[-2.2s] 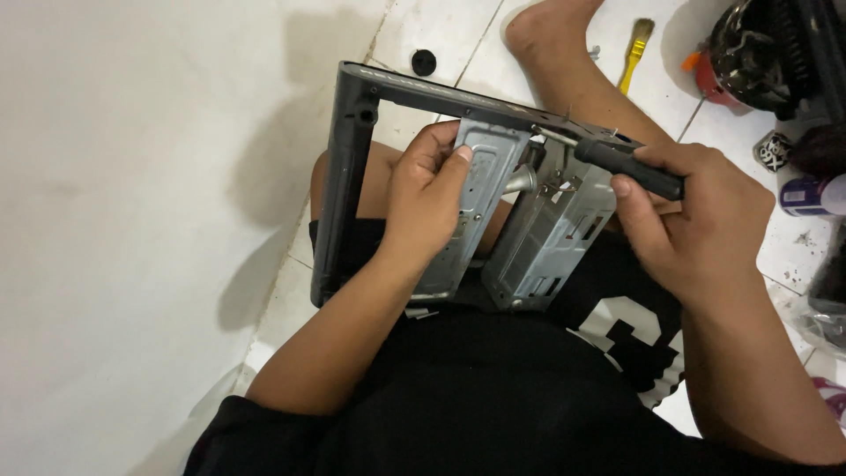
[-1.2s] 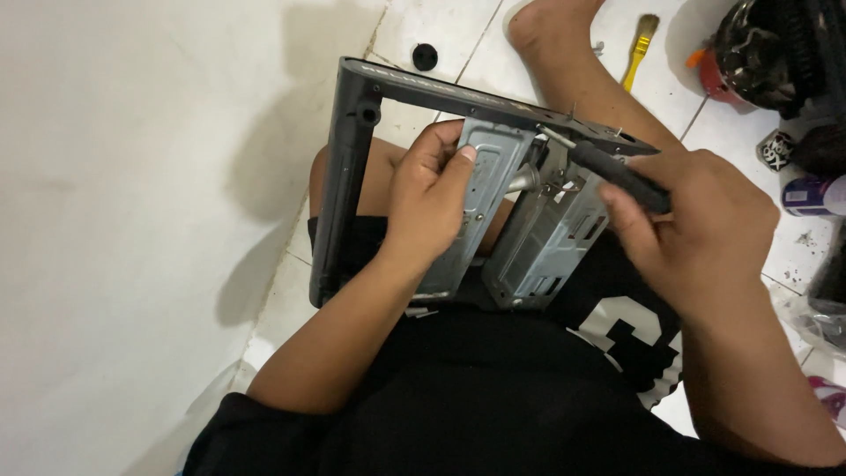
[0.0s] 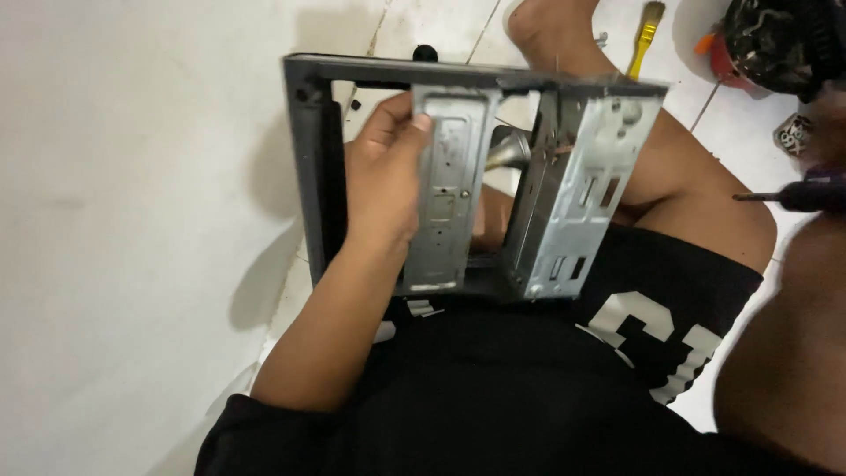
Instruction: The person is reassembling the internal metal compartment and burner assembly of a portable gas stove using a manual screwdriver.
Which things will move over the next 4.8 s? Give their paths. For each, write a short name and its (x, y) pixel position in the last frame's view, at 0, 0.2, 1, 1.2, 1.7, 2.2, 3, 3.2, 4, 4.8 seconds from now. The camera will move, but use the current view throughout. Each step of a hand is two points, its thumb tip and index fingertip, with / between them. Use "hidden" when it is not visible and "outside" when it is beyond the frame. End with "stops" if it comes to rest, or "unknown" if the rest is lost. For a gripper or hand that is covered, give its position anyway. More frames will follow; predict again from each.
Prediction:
portable gas stove frame with burner: (456, 182) (454, 126) (481, 116) (493, 126) (505, 145) (474, 157) (458, 165) (454, 165) (429, 156) (441, 167)
black-handled screwdriver: (776, 213) (805, 226) (558, 242) (565, 243) (594, 229) (595, 218) (585, 204) (583, 200) hidden hidden
left hand: (422, 127)/(429, 102) (381, 75)/(379, 40) (360, 29)/(359, 5) (365, 39)/(367, 13) (439, 220)/(364, 178) (558, 246)/(548, 205) (565, 243)/(545, 207) (567, 240)/(540, 208) (564, 221)/(526, 201) (571, 217)/(539, 191)

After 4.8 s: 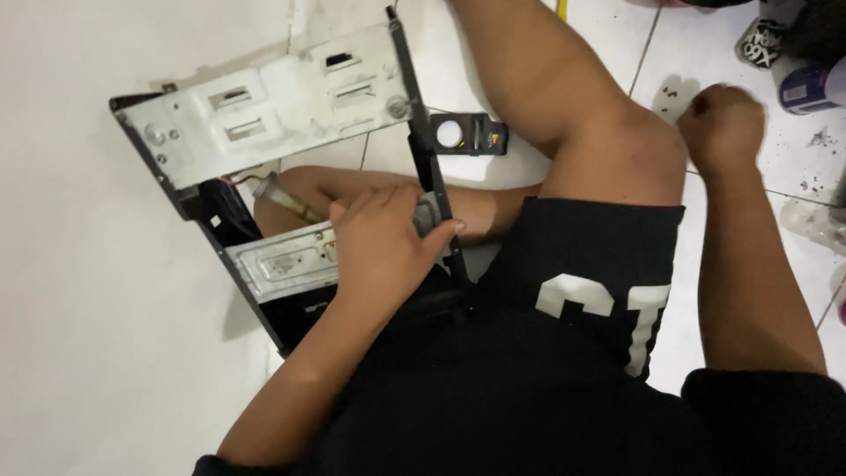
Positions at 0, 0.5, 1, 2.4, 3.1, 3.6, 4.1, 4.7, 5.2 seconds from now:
portable gas stove frame with burner: (304, 205) (306, 208) (309, 202) (315, 200) stops
black-handled screwdriver: hidden (500, 200) (489, 205) (484, 213) (484, 210) (486, 213) (508, 204) (497, 235) (491, 233)
small dark screw: hidden hidden (448, 203) (443, 205) (445, 202) (449, 200) (433, 201) (437, 199) (423, 204)
left hand: (455, 223)/(419, 202) (453, 232)/(415, 205) (444, 233)/(409, 220) (442, 236)/(413, 222) (442, 237)/(413, 224) (442, 237)/(411, 224) (445, 232)/(411, 221) (446, 224)/(414, 215) (444, 225)/(413, 214)
right hand: (700, 110)/(701, 106) (447, 225)/(451, 205) (449, 214)/(453, 199) (447, 212)/(454, 205) (446, 202)/(459, 197) (449, 203)/(460, 196) (511, 219)/(492, 185) (524, 263)/(537, 254) (517, 257)/(531, 253)

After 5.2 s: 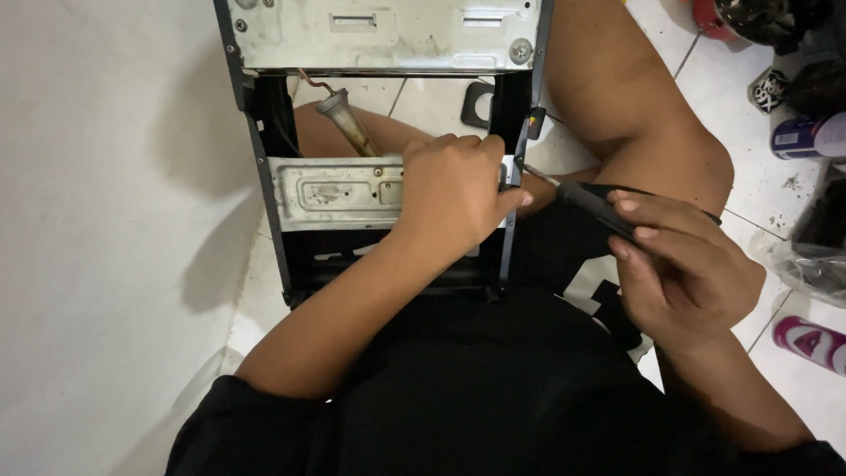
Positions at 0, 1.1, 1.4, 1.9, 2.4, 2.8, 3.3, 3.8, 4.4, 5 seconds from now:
black-handled screwdriver: (592, 205) (586, 199) (586, 202) (597, 176) (572, 196) (581, 180) (569, 185) (561, 186) (567, 179) hidden
left hand: (522, 192)/(491, 174) (521, 193)/(492, 173) (519, 192)/(490, 173) (520, 195)/(489, 174) (518, 192)/(488, 175) (516, 193)/(485, 173) (516, 195)/(482, 175) (518, 194)/(485, 175) (512, 192)/(482, 171) (511, 191)/(480, 153)
right hand: (612, 234)/(642, 231) (580, 206)/(623, 190) (594, 227)/(625, 199) (604, 187)/(661, 161) (578, 218)/(585, 176) (567, 191)/(603, 149) (576, 207)/(578, 169) (583, 209)/(574, 180) (538, 178)/(571, 165) (531, 240)/(553, 159)

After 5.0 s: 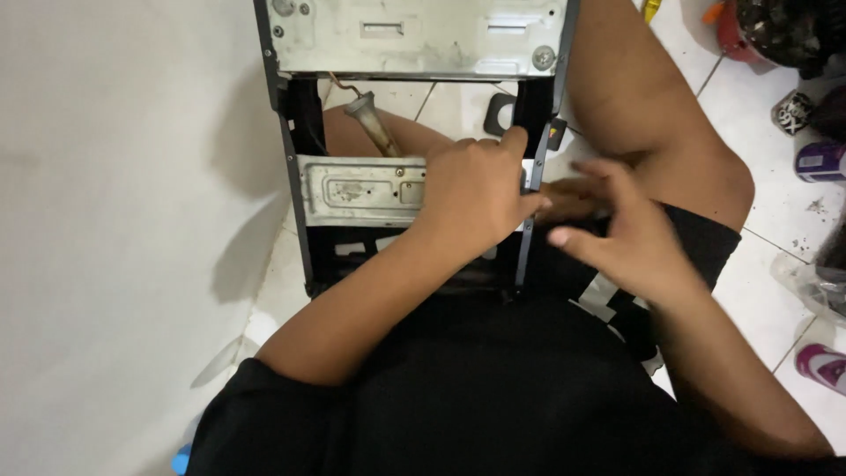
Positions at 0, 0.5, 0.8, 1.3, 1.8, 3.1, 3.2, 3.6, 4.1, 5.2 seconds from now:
portable gas stove frame with burner: (414, 130) (426, 120) (458, 98) (503, 108) (505, 58) outside outside outside (641, 35) (414, 174)
black-handled screwdriver: hidden hidden hidden (614, 251) hidden hidden hidden hidden (677, 211) hidden
left hand: (536, 197)/(507, 158) (563, 205)/(538, 152) (638, 212)/(599, 138) (524, 215)/(499, 112) (498, 185)/(416, 118) outside outside (452, 46)/outside (384, 69)/outside (311, 174)/(305, 154)
right hand: (555, 244)/(579, 167) (506, 240)/(522, 197) (553, 232)/(592, 188) (539, 272)/(589, 192) (484, 260)/(509, 208) outside outside outside (697, 206)/(722, 109) (664, 148)/(658, 134)

